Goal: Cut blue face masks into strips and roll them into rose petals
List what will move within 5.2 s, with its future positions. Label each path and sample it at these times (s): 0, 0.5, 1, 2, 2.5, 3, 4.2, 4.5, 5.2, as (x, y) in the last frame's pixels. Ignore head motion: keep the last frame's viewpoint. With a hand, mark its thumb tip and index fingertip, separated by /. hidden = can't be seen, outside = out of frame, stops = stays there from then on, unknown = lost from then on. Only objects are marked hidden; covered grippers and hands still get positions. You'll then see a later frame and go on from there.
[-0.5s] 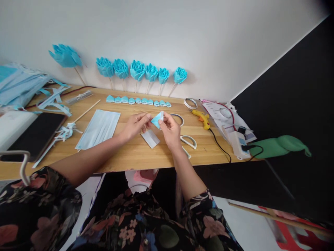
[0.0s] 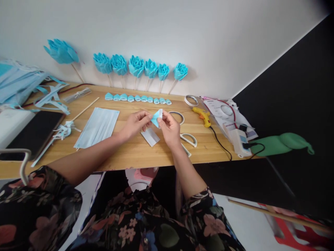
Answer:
small folded blue mask piece: (157, 118) (157, 118) (156, 116) (154, 116) (155, 115) (155, 115) (153, 114) stops
right hand: (158, 117)/(157, 109) (157, 117)/(157, 108) (157, 117)/(158, 106) (163, 121)/(158, 111) (165, 117)/(159, 111) (155, 118)/(158, 123) (154, 119)/(155, 119) (153, 117)/(155, 108) (154, 116)/(153, 108)

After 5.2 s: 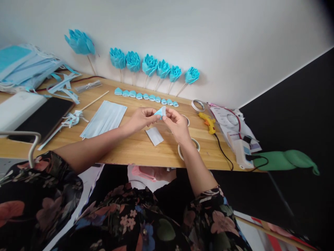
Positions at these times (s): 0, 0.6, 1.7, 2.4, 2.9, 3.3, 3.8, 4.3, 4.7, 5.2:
left hand: (163, 118)/(156, 121) (162, 115)/(155, 121) (164, 121)/(157, 123) (164, 121)/(157, 124) (163, 120)/(156, 124) (163, 116)/(156, 121) (164, 115)/(157, 121) (162, 114)/(155, 118) (163, 114)/(157, 116) (158, 108)/(155, 110)
right hand: (162, 117)/(161, 109) (161, 114)/(161, 116) (162, 116)/(159, 111) (162, 115)/(162, 115) (163, 115)/(161, 115) (165, 115)/(157, 114) (167, 116)/(158, 113) (166, 112)/(162, 113) (162, 115)/(164, 117) (161, 113)/(163, 116)

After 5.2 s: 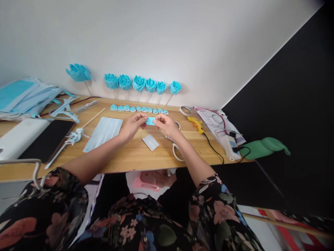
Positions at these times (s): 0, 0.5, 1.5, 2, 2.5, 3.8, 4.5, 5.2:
small folded blue mask piece: (150, 121) (150, 122) (150, 122) (152, 125) (169, 164) (174, 171) (157, 146) (146, 130)
left hand: (150, 117)/(147, 119) (154, 123)/(149, 127) (153, 123)/(148, 126) (155, 125)/(149, 129) (169, 165)/(172, 167) (173, 171)/(178, 171) (158, 146)/(157, 147) (149, 130)/(145, 133)
right hand: (153, 121)/(156, 123) (155, 121)/(155, 125) (175, 136)/(172, 136) (174, 133)/(170, 133) (185, 147)/(182, 143) (185, 144)/(181, 143) (170, 131)/(169, 135) (173, 132)/(172, 135)

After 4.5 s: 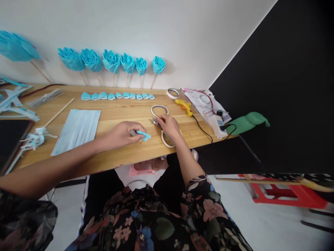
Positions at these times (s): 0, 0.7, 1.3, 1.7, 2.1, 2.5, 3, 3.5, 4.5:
small folded blue mask piece: (144, 135) (129, 119) (128, 118) (128, 117) (127, 116) (130, 116) (132, 111) (133, 113) (132, 116)
left hand: (145, 136)/(145, 137) (132, 119)/(128, 122) (134, 117)/(127, 121) (133, 117)/(129, 120) (133, 118)/(129, 121) (135, 117)/(130, 120) (133, 116)/(129, 118) (134, 117)/(129, 122) (134, 119)/(128, 123)
right hand: (158, 118)/(157, 122) (161, 118)/(160, 121) (143, 116)/(143, 116) (133, 119)/(135, 120) (131, 119)/(133, 119) (133, 116)/(133, 111) (134, 115)/(133, 103) (135, 118)/(133, 106) (158, 122)/(155, 124)

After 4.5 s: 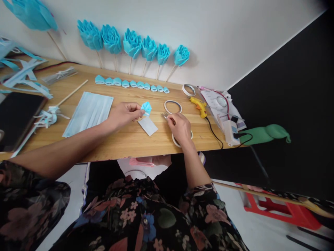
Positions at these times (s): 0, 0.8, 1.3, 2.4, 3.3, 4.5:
white-handled scissors: (176, 130) (176, 130) (176, 130) (176, 130) (177, 127) (195, 121)
right hand: (169, 119)/(167, 120) (157, 116)/(152, 117) (155, 115)/(148, 115) (149, 111)/(146, 99) (177, 127)/(176, 118) (145, 103)/(148, 111)

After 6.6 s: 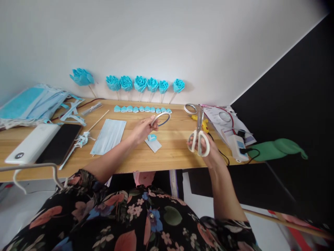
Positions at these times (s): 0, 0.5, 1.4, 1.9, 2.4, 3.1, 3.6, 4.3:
white-handled scissors: (199, 132) (169, 143) (174, 142) (167, 154) (170, 144) (169, 143) (168, 139) (188, 141)
thin white tape roll: (161, 119) (162, 119) (168, 121) (166, 119) (167, 122) (167, 121) (170, 123) (177, 127)
left hand: (157, 115)/(157, 123) (157, 115)/(157, 124) (162, 125)/(163, 125) (160, 121)/(159, 127) (160, 123)/(160, 124) (161, 122)/(161, 122) (163, 127)/(162, 125) (178, 125)/(179, 124)
right hand: (198, 138)/(193, 132) (175, 147)/(163, 144) (180, 144)/(166, 145) (167, 161)/(161, 152) (172, 147)/(164, 146) (170, 146)/(164, 145) (171, 141)/(162, 140) (180, 145)/(184, 140)

